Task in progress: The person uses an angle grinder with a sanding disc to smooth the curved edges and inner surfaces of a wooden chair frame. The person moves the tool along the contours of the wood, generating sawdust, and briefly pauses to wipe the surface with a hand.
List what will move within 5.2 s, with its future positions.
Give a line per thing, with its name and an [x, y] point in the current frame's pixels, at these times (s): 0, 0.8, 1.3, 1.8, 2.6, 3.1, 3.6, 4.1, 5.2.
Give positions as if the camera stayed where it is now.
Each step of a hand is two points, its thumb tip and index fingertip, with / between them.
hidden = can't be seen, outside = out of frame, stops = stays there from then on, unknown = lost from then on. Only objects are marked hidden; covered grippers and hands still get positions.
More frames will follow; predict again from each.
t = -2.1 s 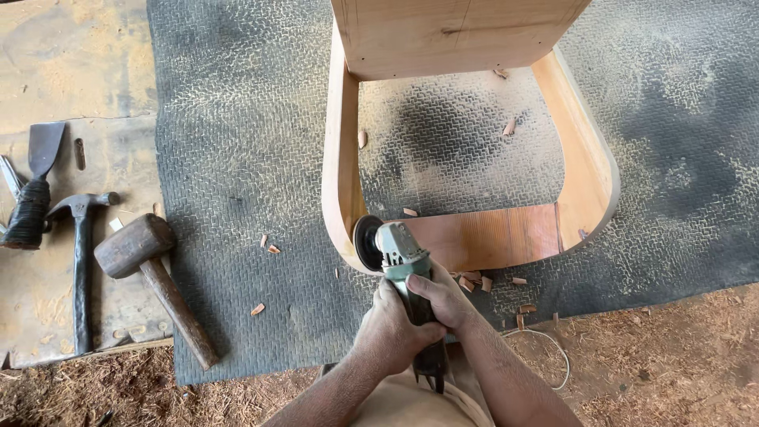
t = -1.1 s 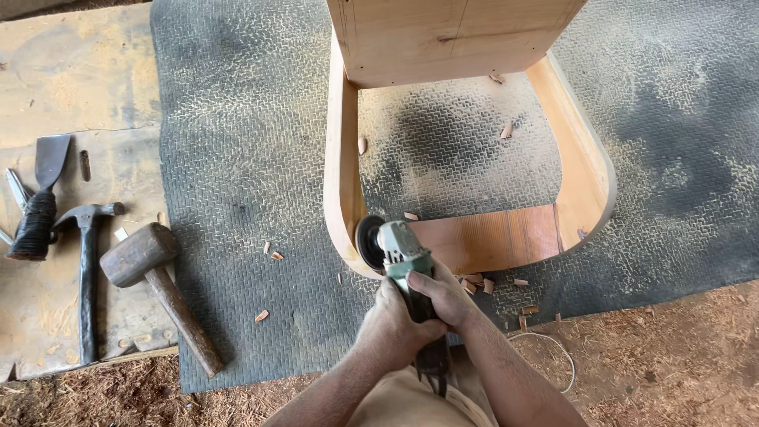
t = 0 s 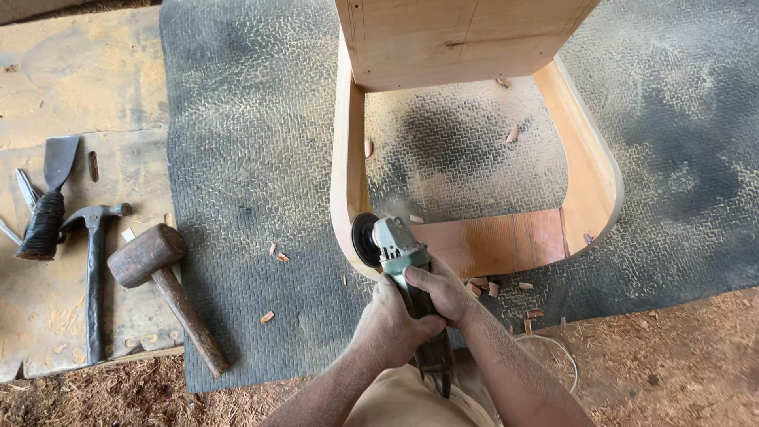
green angle grinder with sanding disc: [410, 285] [426, 289] [425, 298] [436, 295] [429, 291] [414, 271] [434, 290] [418, 267] [418, 279]
left hand: [441, 326]/[391, 282] [451, 330]/[416, 289] [452, 339]/[413, 298] [459, 338]/[429, 298] [452, 331]/[425, 291] [441, 309]/[400, 271] [455, 331]/[421, 290] [445, 306]/[402, 264] [442, 315]/[403, 274]
right hand: [408, 268]/[394, 257] [423, 272]/[411, 260] [418, 283]/[409, 269] [428, 281]/[415, 274] [417, 279]/[415, 264] [411, 250]/[399, 244] [422, 277]/[421, 264] [417, 245]/[404, 239] [411, 256]/[400, 249]

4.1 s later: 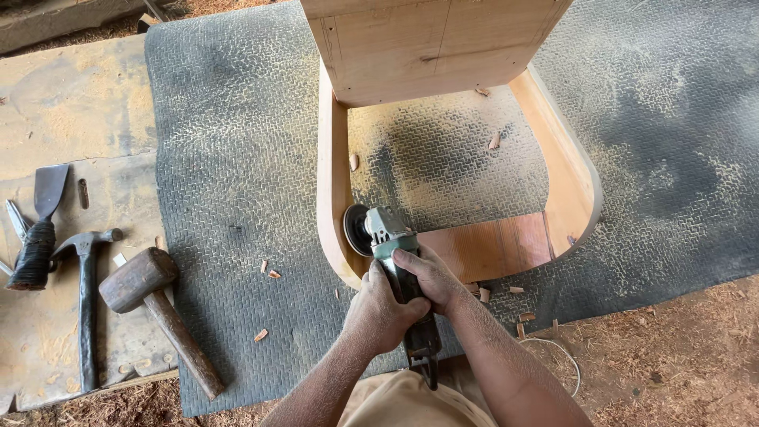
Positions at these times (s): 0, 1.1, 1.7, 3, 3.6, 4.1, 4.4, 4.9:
green angle grinder with sanding disc: [401, 272] [401, 284] [460, 290] [400, 309] [472, 299] [427, 312] [399, 319] [389, 336]
left hand: [426, 307]/[385, 270] [425, 317]/[387, 280] [474, 345]/[436, 281] [432, 357]/[380, 303] [502, 350]/[467, 297] [455, 358]/[402, 307] [427, 363]/[376, 315] [429, 371]/[381, 311]
right hand: [398, 250]/[387, 246] [393, 261]/[384, 256] [447, 278]/[467, 276] [384, 316]/[374, 301] [457, 300]/[480, 285] [420, 303]/[414, 286] [396, 303]/[380, 294] [386, 341]/[369, 307]

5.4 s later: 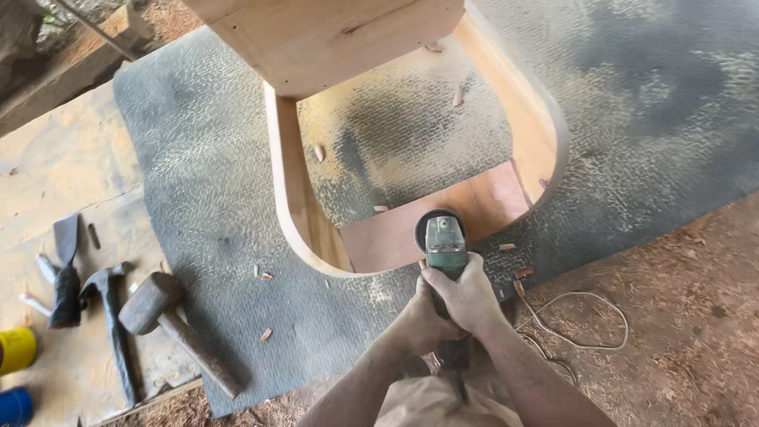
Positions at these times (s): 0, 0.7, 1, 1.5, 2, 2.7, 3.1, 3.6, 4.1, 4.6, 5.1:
green angle grinder with sanding disc: [447, 275] [352, 300] [316, 300] [442, 252] [363, 279] [357, 260] [430, 245] [359, 267] [319, 260] [473, 238] [546, 280]
left hand: [471, 331]/[440, 273] [374, 351]/[324, 303] [361, 347]/[308, 301] [461, 303]/[427, 250] [388, 321]/[328, 269] [398, 303]/[368, 265] [449, 291]/[416, 244] [383, 308]/[324, 256] [351, 301]/[284, 251] [349, 274]/[310, 217] [338, 308]/[354, 257]
right hand: [428, 272]/[455, 258] [342, 284]/[333, 276] [301, 300]/[301, 277] [422, 248]/[452, 236] [357, 258]/[350, 253] [336, 264]/[342, 242] [413, 239]/[439, 229] [354, 242]/[344, 240] [302, 240]/[293, 237] [455, 241]/[458, 214] [547, 283]/[540, 262]

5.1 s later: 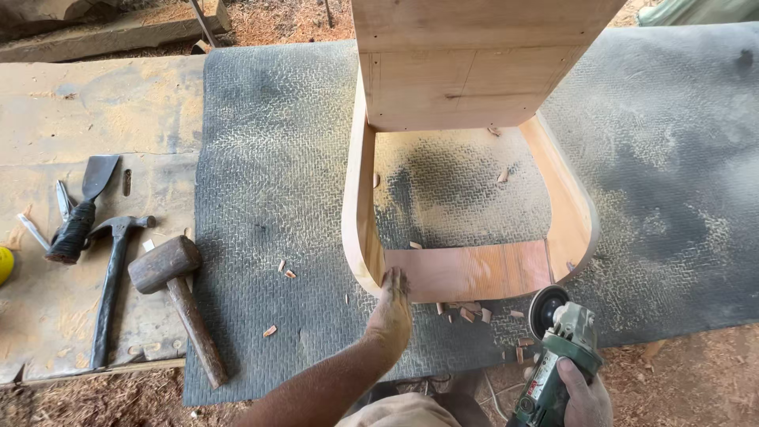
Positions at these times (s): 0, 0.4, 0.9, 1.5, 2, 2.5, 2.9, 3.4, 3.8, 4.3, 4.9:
green angle grinder with sanding disc: [561, 359] [554, 358] [560, 368] [467, 322] [446, 314] [481, 311] [433, 316] [410, 287] [408, 271] [548, 358] [580, 394]
left hand: [376, 333]/[403, 291] [357, 264]/[383, 230] [377, 305]/[393, 270] [411, 384]/[400, 337] [468, 369]/[430, 298] [497, 368]/[465, 308] [457, 360]/[405, 293] [433, 335]/[382, 264] [442, 325]/[388, 264] [418, 343]/[431, 296] [365, 283]/[394, 249]
right hand: [565, 360]/[556, 344] [558, 353]/[550, 340] [564, 369]/[556, 354] [467, 309]/[459, 306] [432, 309]/[441, 301] [466, 307]/[488, 305] [428, 302]/[425, 297] [407, 266]/[395, 264] [402, 268]/[392, 249] [546, 349]/[549, 335] [587, 393]/[574, 369]

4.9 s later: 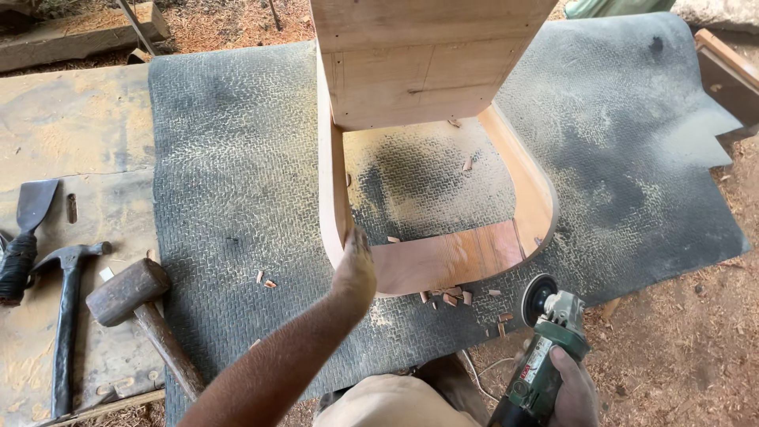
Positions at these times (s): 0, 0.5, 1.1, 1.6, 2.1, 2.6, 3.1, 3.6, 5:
green angle grinder with sanding disc: [550, 353] [460, 317] [380, 266] [403, 274] [393, 269] [407, 280] [437, 279] [498, 304] [518, 350]
left hand: [341, 280]/[366, 242] [429, 383]/[409, 324] [406, 303]/[352, 250] [428, 318]/[378, 258] [425, 310]/[367, 256] [429, 323]/[383, 269] [443, 327]/[420, 288] [335, 250]/[359, 212] [401, 393]/[392, 358]
right hand: [557, 351]/[542, 332] [467, 300]/[450, 293] [382, 242]/[367, 246] [403, 253]/[393, 257] [391, 248]/[381, 250] [396, 266]/[409, 262] [421, 277]/[447, 270] [488, 293]/[501, 291] [522, 349]/[505, 337]

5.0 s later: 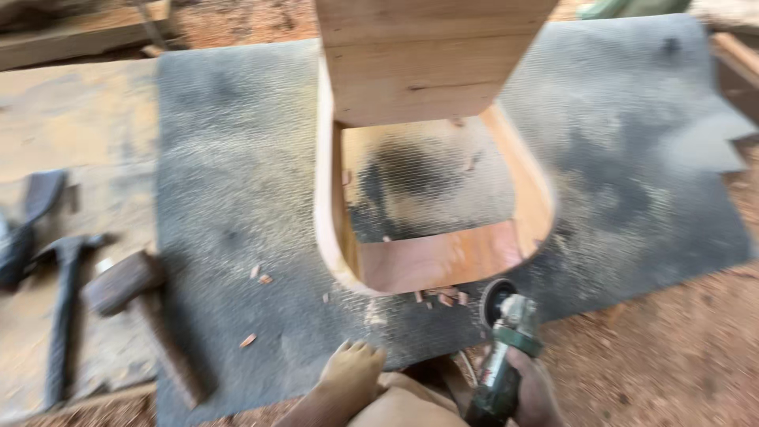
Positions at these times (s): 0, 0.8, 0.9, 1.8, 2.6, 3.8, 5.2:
green angle grinder with sanding disc: [508, 350] [481, 316] [471, 300] [487, 293] [472, 295] [481, 299] [481, 310]
left hand: [387, 391]/[380, 356] [485, 373]/[469, 321] [505, 363]/[476, 314] [507, 346]/[493, 299] [500, 339]/[464, 304] [506, 348]/[485, 312] [495, 373]/[497, 361]
right hand: [510, 349]/[495, 337] [470, 322]/[478, 300] [463, 311]/[476, 288] [475, 289]/[497, 284] [461, 296]/[473, 291] [470, 298]/[487, 291] [475, 309]/[492, 299]

